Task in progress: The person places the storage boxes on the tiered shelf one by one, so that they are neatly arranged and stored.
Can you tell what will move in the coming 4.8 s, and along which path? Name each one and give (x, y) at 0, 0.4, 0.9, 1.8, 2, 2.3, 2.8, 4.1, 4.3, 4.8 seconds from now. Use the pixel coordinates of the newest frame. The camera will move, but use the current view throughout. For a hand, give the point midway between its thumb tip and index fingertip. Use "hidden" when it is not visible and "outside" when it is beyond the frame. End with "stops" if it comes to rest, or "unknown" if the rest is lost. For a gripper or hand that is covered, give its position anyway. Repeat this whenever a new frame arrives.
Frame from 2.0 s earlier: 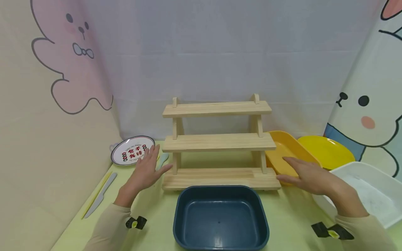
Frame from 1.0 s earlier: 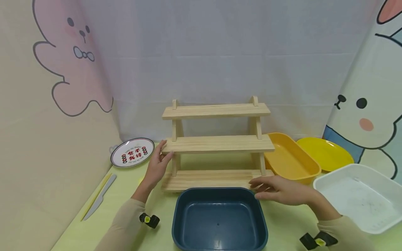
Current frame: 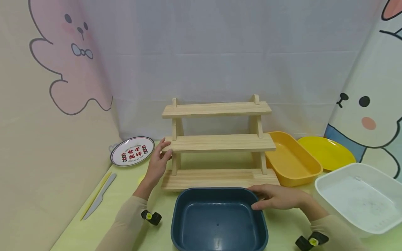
dark blue storage box: (219, 220) (215, 221) (211, 222) (212, 223) (212, 222) (208, 222) (207, 224) (214, 225) (214, 224) (219, 216)
right hand: (247, 199) (242, 198) (235, 195) (237, 197) (240, 197) (238, 197) (234, 203) (237, 199) (237, 198) (245, 188)

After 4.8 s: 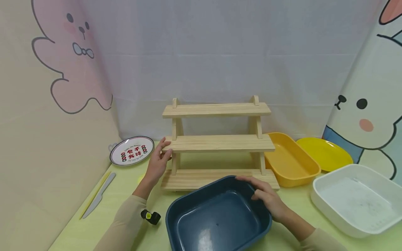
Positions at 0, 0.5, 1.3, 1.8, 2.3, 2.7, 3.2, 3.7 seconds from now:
dark blue storage box: (219, 215) (225, 206) (240, 168) (238, 146) (232, 120) (220, 106) (217, 103) (218, 102)
right hand: (244, 188) (252, 177) (272, 150) (273, 129) (264, 106) (250, 95) (245, 91) (244, 89)

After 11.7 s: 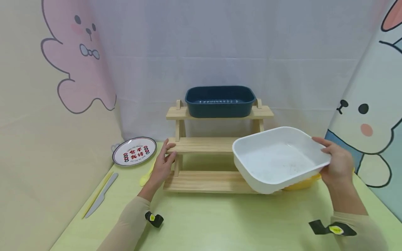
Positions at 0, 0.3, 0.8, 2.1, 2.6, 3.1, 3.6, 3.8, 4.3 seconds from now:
white storage box: (280, 159) (258, 154) (235, 146) (219, 136) stops
right hand: (318, 143) (295, 137) (271, 136) (252, 129) (253, 129) (253, 129) (253, 129) (252, 128) (273, 134)

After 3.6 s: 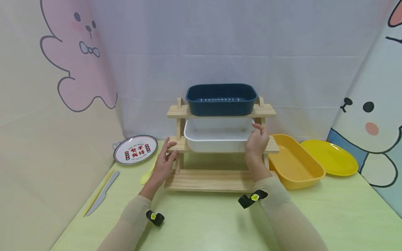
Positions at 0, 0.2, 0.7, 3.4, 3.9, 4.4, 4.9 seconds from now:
right hand: (255, 127) (254, 127) (275, 133) (317, 160) (317, 161) (312, 160) (323, 161)

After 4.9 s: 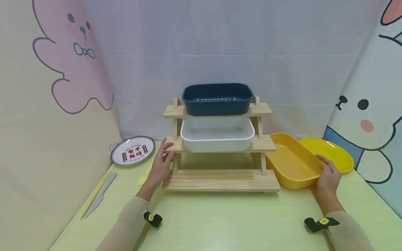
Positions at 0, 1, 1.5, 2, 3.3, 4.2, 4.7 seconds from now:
yellow storage box: (293, 161) (310, 145) (321, 135) hidden (236, 182) (220, 179) (219, 176)

